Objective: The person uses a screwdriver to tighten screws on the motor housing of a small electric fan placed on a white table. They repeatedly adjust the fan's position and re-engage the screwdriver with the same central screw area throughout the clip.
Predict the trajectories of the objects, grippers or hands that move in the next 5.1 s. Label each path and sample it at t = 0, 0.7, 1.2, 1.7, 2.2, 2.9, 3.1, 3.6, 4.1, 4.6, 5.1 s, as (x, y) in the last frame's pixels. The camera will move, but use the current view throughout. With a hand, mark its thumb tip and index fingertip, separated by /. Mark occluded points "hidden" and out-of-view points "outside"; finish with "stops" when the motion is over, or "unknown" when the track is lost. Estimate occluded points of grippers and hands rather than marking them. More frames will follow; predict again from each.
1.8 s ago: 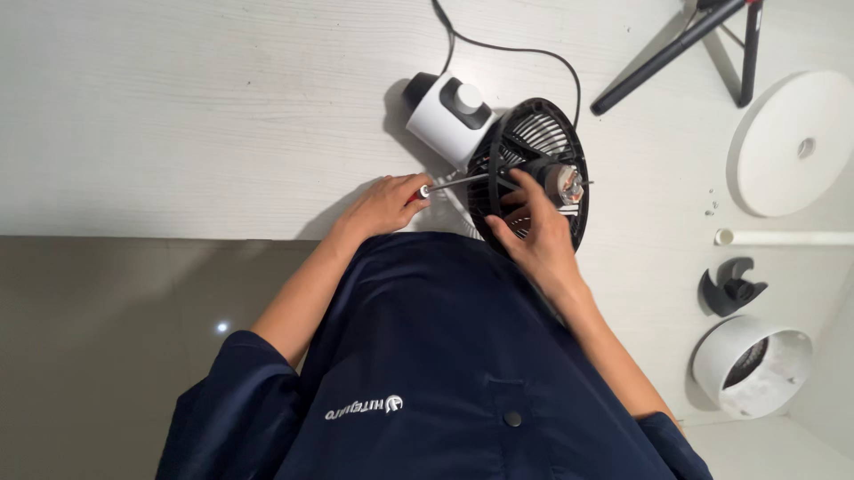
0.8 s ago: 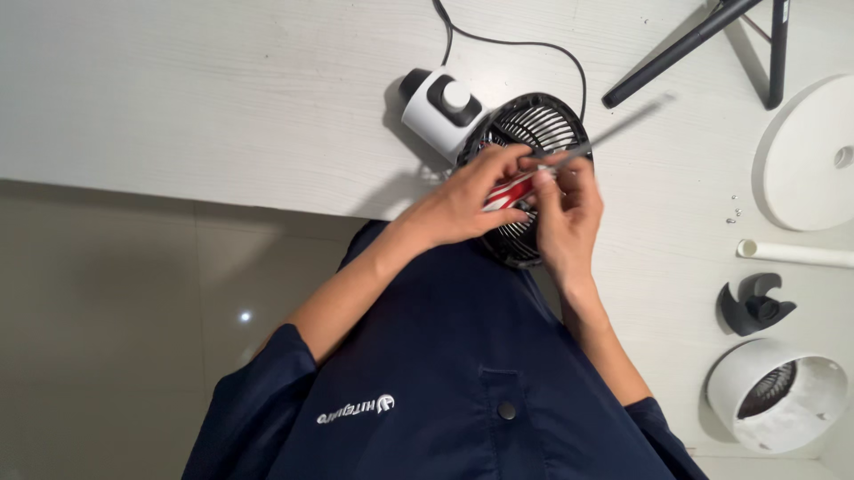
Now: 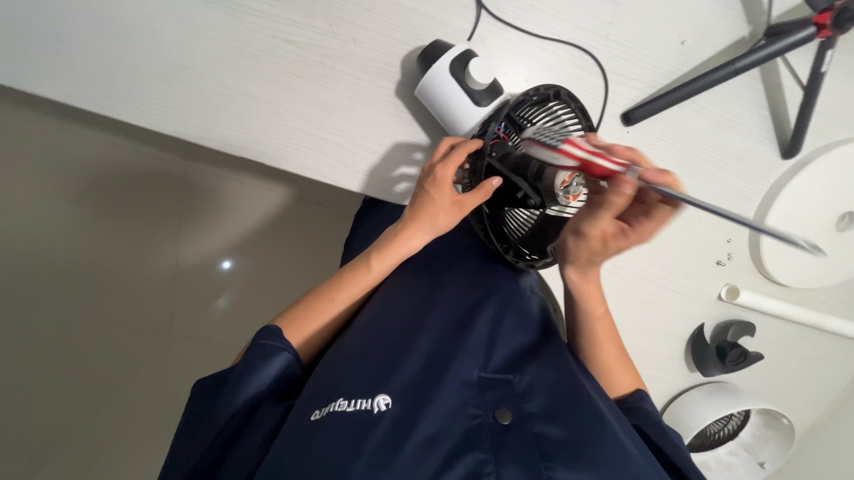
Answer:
flag-patterned screwdriver: (638, 177) (628, 183) (660, 226) (671, 244) (571, 181) (440, 180) (356, 224) (233, 247) (185, 80) (195, 72) (291, 259)
left hand: (496, 179)/(479, 139) (476, 182)/(474, 144) (414, 178)/(415, 158) (408, 152)/(404, 124) (408, 176)/(405, 161) (346, 210)/(343, 198) (302, 224)/(302, 214) (185, 276)/(188, 270) (104, 276)/(95, 264) (90, 274)/(79, 261) (244, 265)/(239, 254)
right hand: (624, 174)/(638, 167) (620, 180)/(632, 176) (662, 220)/(673, 217) (674, 235)/(683, 224) (566, 175)/(563, 166) (423, 190)/(424, 174) (346, 233)/(347, 226) (223, 253)/(240, 247) (182, 95)/(194, 84) (192, 80)/(195, 81) (267, 245)/(265, 245)

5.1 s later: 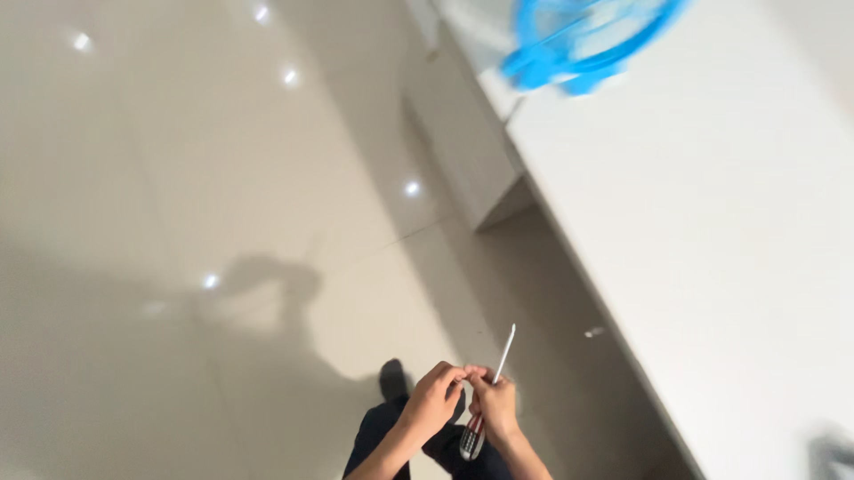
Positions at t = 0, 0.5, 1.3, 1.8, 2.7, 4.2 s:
flag-patterned screwdriver: (490, 392) (524, 390) outside outside outside (717, 439)
small metal nut: hidden hidden (633, 474) outside hidden hidden
left hand: (459, 384)/(460, 372) (501, 367)/(501, 365) outside outside (808, 459)/(800, 456) (613, 311)/(626, 280)
right hand: (470, 372)/(463, 371) (509, 366)/(503, 380) outside outside outside (704, 437)/(709, 434)

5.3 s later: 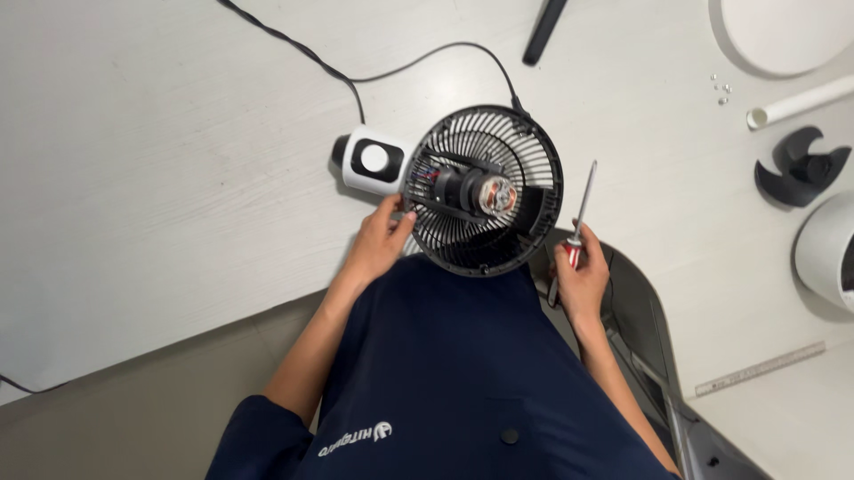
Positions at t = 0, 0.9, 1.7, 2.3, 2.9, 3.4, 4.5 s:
flag-patterned screwdriver: (575, 237) (564, 207) (557, 208) (595, 202) (607, 161) (611, 163) (546, 141)
small fan body with black grille and motor: (462, 184) (458, 188) (459, 189) (457, 185) (456, 198) (451, 200) (428, 249)
left hand: (414, 212)/(409, 195) (522, 122)/(532, 109) (516, 129)/(527, 123) (517, 120)/(515, 113) (501, 154)/(504, 139) (499, 171)/(502, 160) (468, 270)/(470, 257)
right hand: (560, 249)/(576, 223) (557, 217)/(570, 187) (552, 215)/(560, 183) (583, 207)/(600, 182) (616, 169)/(649, 136) (624, 185)/(615, 142) (559, 119)/(543, 103)

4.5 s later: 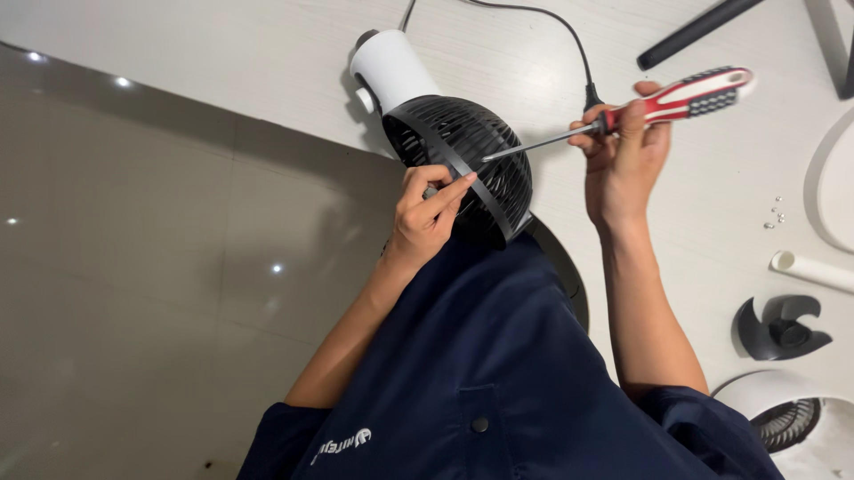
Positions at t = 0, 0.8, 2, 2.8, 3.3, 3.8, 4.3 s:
flag-patterned screwdriver: (614, 121) (558, 107) (534, 85) (539, 78) stops
left hand: (462, 189)/(474, 172) (472, 186)/(465, 169) (474, 169)/(470, 163) (474, 170)/(469, 170) (476, 171)/(469, 175) (478, 170)/(470, 174) (485, 170)/(473, 179)
right hand: (643, 103)/(638, 85) (573, 76)/(577, 80) (569, 32)/(561, 14) (592, 5)/outside (594, 12)/outside (591, 17)/outside (591, 12)/outside

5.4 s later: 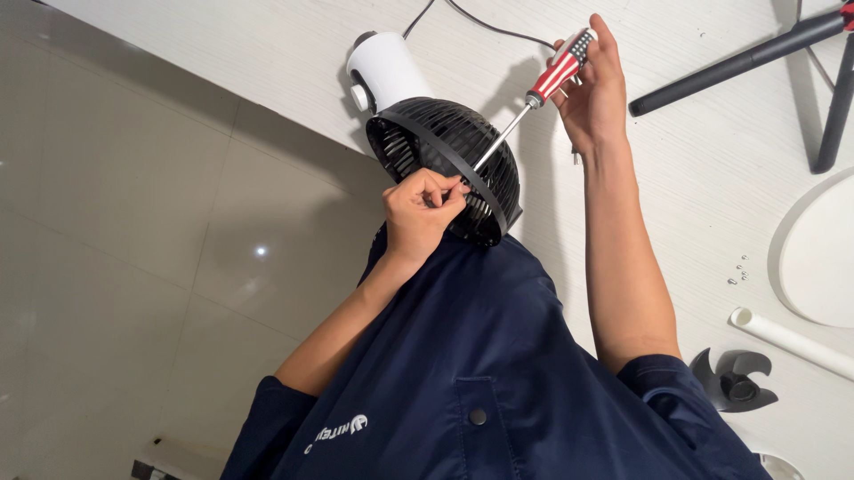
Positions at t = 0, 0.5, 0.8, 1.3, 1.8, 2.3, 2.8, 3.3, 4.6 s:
left hand: (462, 185)/(440, 202) (461, 182)/(437, 201) (460, 182)/(435, 201) (461, 183)/(433, 202) (466, 182)/(439, 201) (468, 182)/(441, 200) (467, 181)/(450, 192) (469, 188)/(474, 155) (472, 182)/(478, 165)
right hand: (596, 43)/(587, 18) (600, 42)/(590, 19) (599, 41)/(588, 17) (601, 38)/(594, 17) (608, 37)/(596, 16) (606, 43)/(598, 16) (602, 46)/(596, 22) (583, 48)/(583, 35) (588, 42)/(582, 34)

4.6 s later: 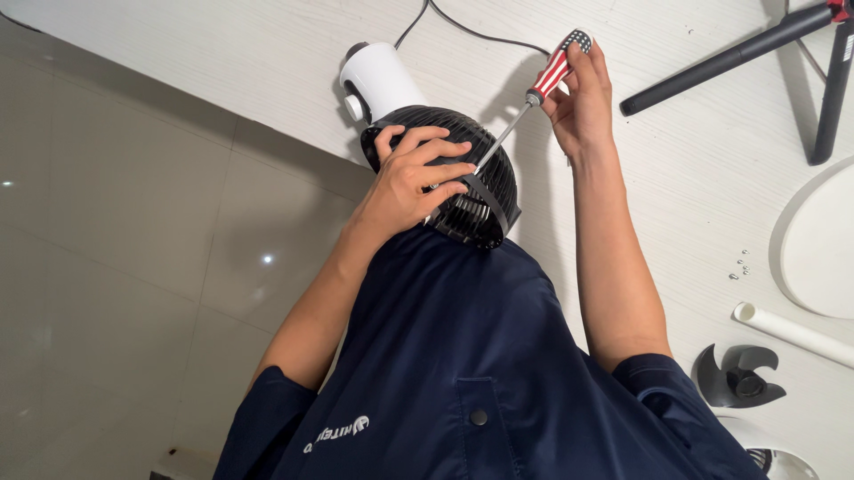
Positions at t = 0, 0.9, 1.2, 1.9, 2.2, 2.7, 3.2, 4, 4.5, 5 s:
flag-patterned screwdriver: (534, 97) (574, 103) (639, 144) (642, 299) (615, 330) (615, 318) (613, 315) (637, 325) (626, 240) (622, 257)
small fan body with black grille and motor: (427, 153) (427, 152) (442, 142) (509, 88) (509, 88) (509, 88) (509, 88) (509, 88) (509, 90) (493, 117)
small metal screw: hidden (497, 165) (541, 172) (623, 245) (650, 275) (717, 258) hidden hidden hidden hidden
left hand: (463, 190)/(468, 172) (468, 186)/(474, 165) (514, 190)/(524, 143) (615, 244)/(623, 241) (645, 270)/(651, 272) (721, 252)/(722, 250) (735, 257)/(751, 244) (557, 250)/(560, 240) (456, 114)/(441, 61) (428, 149)/(430, 82)
right hand: (573, 45)/(567, 36) (626, 62)/(613, 64) (705, 127)/(691, 127) (684, 326)/(671, 314) (647, 360)/(640, 356) (651, 340)/(666, 352) (647, 336)/(666, 351) (690, 331)/(701, 333) (637, 199)/(658, 195) (704, 251)/(741, 255)

